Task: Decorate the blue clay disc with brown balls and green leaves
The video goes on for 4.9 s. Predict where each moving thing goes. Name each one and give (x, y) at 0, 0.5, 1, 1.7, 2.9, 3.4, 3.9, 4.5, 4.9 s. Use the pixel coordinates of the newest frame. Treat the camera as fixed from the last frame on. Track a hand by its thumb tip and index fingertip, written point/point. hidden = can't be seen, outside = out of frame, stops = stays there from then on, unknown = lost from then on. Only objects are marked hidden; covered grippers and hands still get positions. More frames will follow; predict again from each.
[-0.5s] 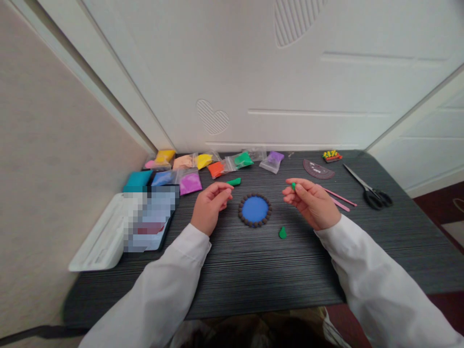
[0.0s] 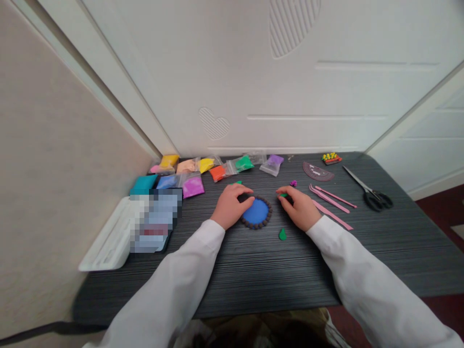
small green clay piece: (283, 194) (284, 194) (284, 195) (286, 187) (289, 188) (294, 183) (293, 186) (293, 189) (292, 192)
left hand: (253, 198)/(254, 193) (255, 197)/(257, 196) (251, 195)/(253, 190) (244, 189)/(246, 189) (244, 189)/(246, 190) (244, 189)/(246, 190) (228, 183)/(229, 179) (244, 191)/(245, 184) (239, 188)/(237, 184)
right hand: (282, 199)/(276, 193) (283, 198)/(275, 192) (280, 197)/(277, 195) (287, 191)/(283, 184) (291, 188)/(289, 188) (297, 183)/(295, 184) (297, 184)/(306, 197) (289, 190)/(284, 189) (287, 194)/(285, 187)

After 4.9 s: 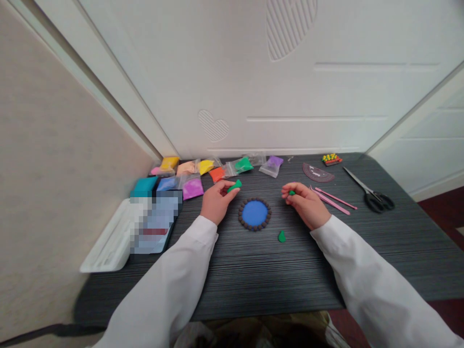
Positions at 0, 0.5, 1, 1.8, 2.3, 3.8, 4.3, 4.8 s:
small green clay piece: (291, 193) (290, 194) (288, 195) (287, 195) (286, 195) hidden hidden (299, 187)
right hand: (287, 196)/(285, 189) (288, 192)/(292, 196) (288, 194)/(283, 189) (283, 200)/(281, 197) (284, 198)/(290, 194) unknown

